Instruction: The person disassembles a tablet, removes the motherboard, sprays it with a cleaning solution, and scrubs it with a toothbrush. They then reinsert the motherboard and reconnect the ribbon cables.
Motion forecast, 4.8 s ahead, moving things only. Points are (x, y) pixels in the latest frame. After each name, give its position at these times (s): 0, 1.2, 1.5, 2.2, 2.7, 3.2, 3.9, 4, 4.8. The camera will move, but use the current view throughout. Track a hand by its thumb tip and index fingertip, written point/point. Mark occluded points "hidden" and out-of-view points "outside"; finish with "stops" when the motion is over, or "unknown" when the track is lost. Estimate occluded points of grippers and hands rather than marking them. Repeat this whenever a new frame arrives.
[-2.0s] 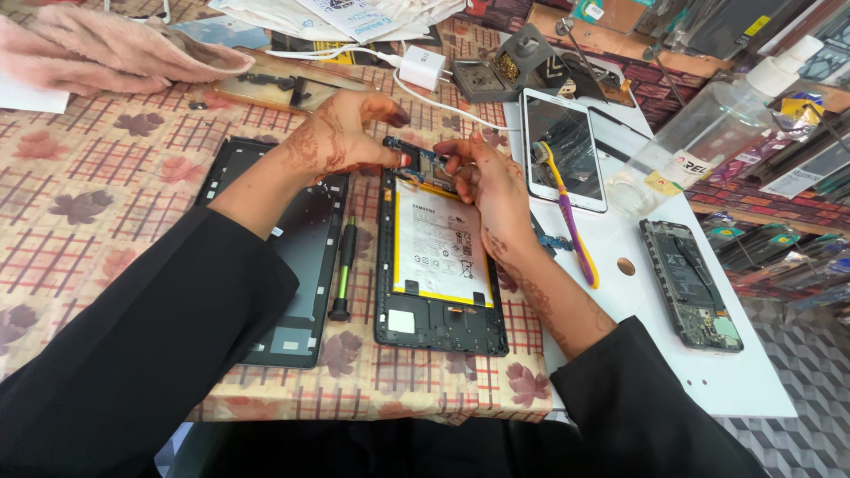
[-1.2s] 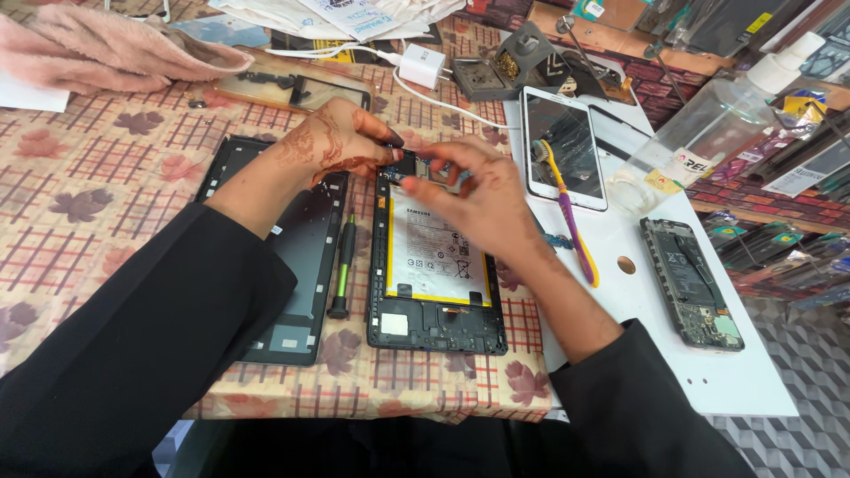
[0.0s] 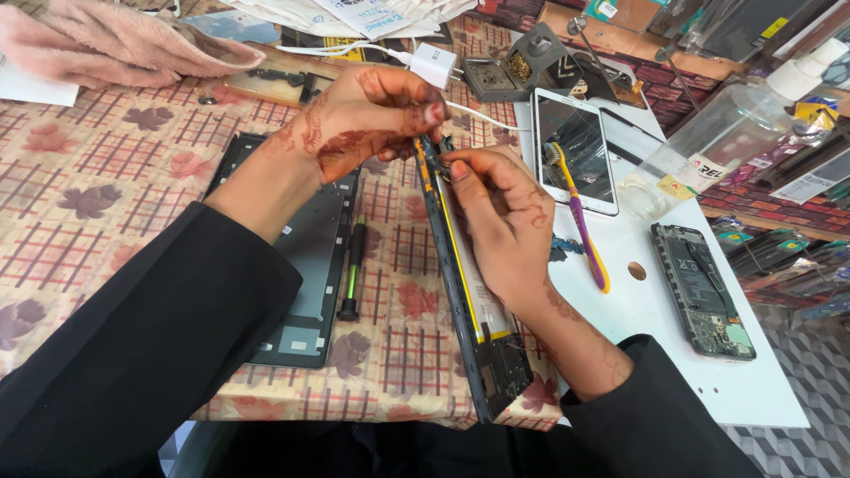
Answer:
opened tablet with white battery: (467, 279) (475, 275) (471, 266) (456, 244) (446, 250) (431, 265) (427, 265) (428, 265) (433, 269)
blue tablet motherboard: (445, 154) (450, 152) (446, 154) (433, 143) (430, 151) (421, 161) (423, 165) (426, 167) (437, 176)
left hand: (435, 119)/(442, 113) (420, 155)/(435, 122) (414, 153)/(438, 122) (411, 129)/(434, 99) (406, 131)/(434, 94) (398, 140)/(418, 110) (404, 163)/(421, 121) (399, 167)/(417, 135) (405, 176)/(420, 145)
right hand: (458, 169)/(448, 161) (457, 176)/(450, 166) (457, 178)/(448, 164) (447, 170)/(434, 141) (440, 171)/(432, 142) (417, 193)/(431, 140) (413, 211)/(429, 149) (415, 211)/(437, 148) (423, 221)/(460, 132)

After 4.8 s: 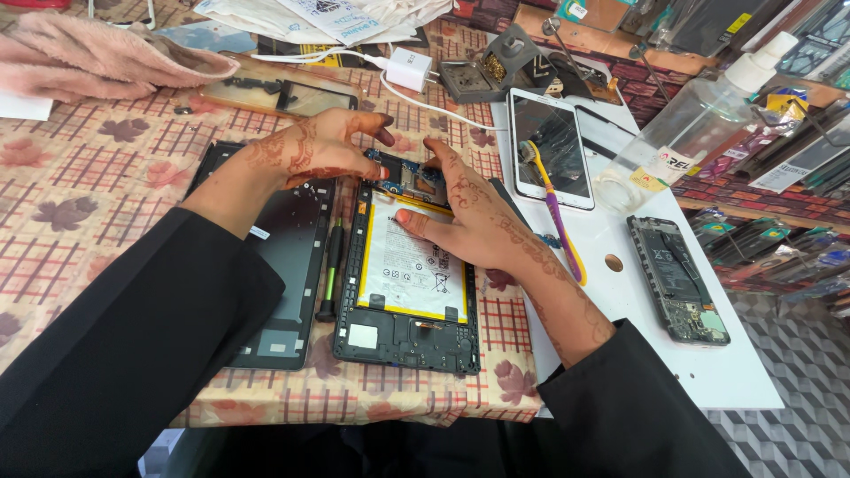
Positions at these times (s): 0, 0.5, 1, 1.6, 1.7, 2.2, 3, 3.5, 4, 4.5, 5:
blue tablet motherboard: (412, 178) (414, 183) (416, 188) (413, 193) (413, 195) (415, 196) (412, 198) (402, 199) stops
silver metal shield plate: (504, 249) (504, 249) (504, 249) (504, 249) (504, 249) (504, 249) (489, 225) (480, 201) (412, 163) (395, 161) (387, 188)
left hand: (382, 179)/(396, 148) (378, 186)/(380, 135) (382, 198)/(385, 148) (378, 199)/(380, 161) (377, 202)/(380, 160) (376, 201)/(391, 175) (380, 205)/(392, 176) (378, 203)/(393, 171) (407, 167)/(409, 161) (396, 148)/(391, 145) (384, 177)/(376, 164)
right hand: (398, 221)/(432, 135) (400, 227)/(432, 140) (398, 236)/(424, 141) (459, 195)/(458, 169) (469, 204)/(471, 189) (520, 276)/(490, 229) (496, 238)/(490, 210) (504, 181)/(495, 159) (458, 164)/(458, 157) (432, 193)/(431, 178) (423, 217)/(420, 204)

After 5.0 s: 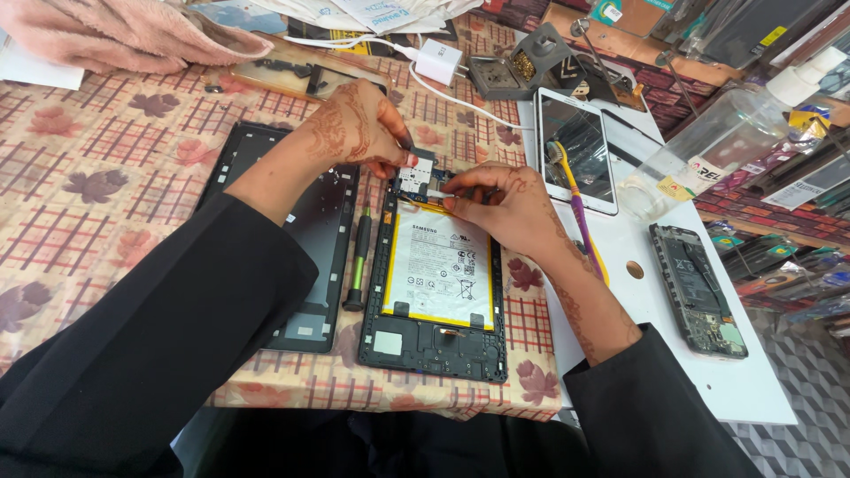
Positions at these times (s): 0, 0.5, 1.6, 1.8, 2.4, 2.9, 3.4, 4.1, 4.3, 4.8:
opened tablet with white battery: (437, 271) (437, 271) (437, 271) (437, 271) (437, 271) (437, 271) (437, 271) (437, 271) (435, 269) (439, 237)
blue tablet motherboard: (444, 183) (444, 183) (444, 183) (444, 183) (444, 183) (444, 183) (444, 183) (444, 183) (460, 190) (458, 168)
silver metal shield plate: (417, 175) (415, 182) (420, 182) (421, 182) (420, 182) (424, 186) (424, 186) (424, 186) (434, 190) (423, 164)
narrow blue circuit board: (562, 242) (562, 242) (562, 242) (562, 242) (562, 242) (562, 242) (562, 242) (553, 249) (549, 238) (534, 250)
left hand: (412, 164)/(403, 151) (410, 172)/(401, 156) (411, 199)/(411, 163) (411, 200)/(410, 160) (410, 190)/(406, 163) (411, 193)/(416, 160) (409, 196)/(414, 161) (408, 285)/(445, 161) (411, 282)/(442, 153) (420, 248)/(434, 130)
right hand: (448, 208)/(446, 195) (452, 209)/(446, 199) (469, 208)/(454, 203) (476, 209)/(453, 202) (477, 206)/(463, 209) (547, 155)/(526, 152) (560, 204)/(595, 198) (566, 266)/(565, 234) (560, 255)/(563, 231) (555, 218)/(552, 210)

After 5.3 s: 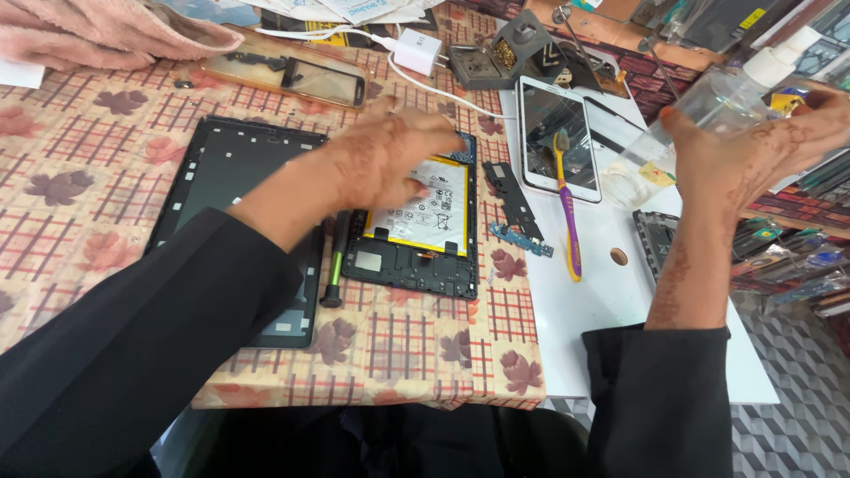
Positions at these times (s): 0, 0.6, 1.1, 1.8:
blue tablet motherboard: (458, 147) (429, 135) stops
narrow blue circuit board: (521, 240) (528, 261) (530, 159) (518, 82)
clear spray bottle: (693, 127) (712, 138) (687, 206) (587, 206)
left hand: (426, 197)/(459, 146) (484, 254)/(509, 243) (491, 169)/(505, 156) (480, 108)/(488, 87)
right hand: (671, 122)/(797, 89) (718, 105)/outside (723, 156)/(761, 47) (548, 196)/(592, 72)

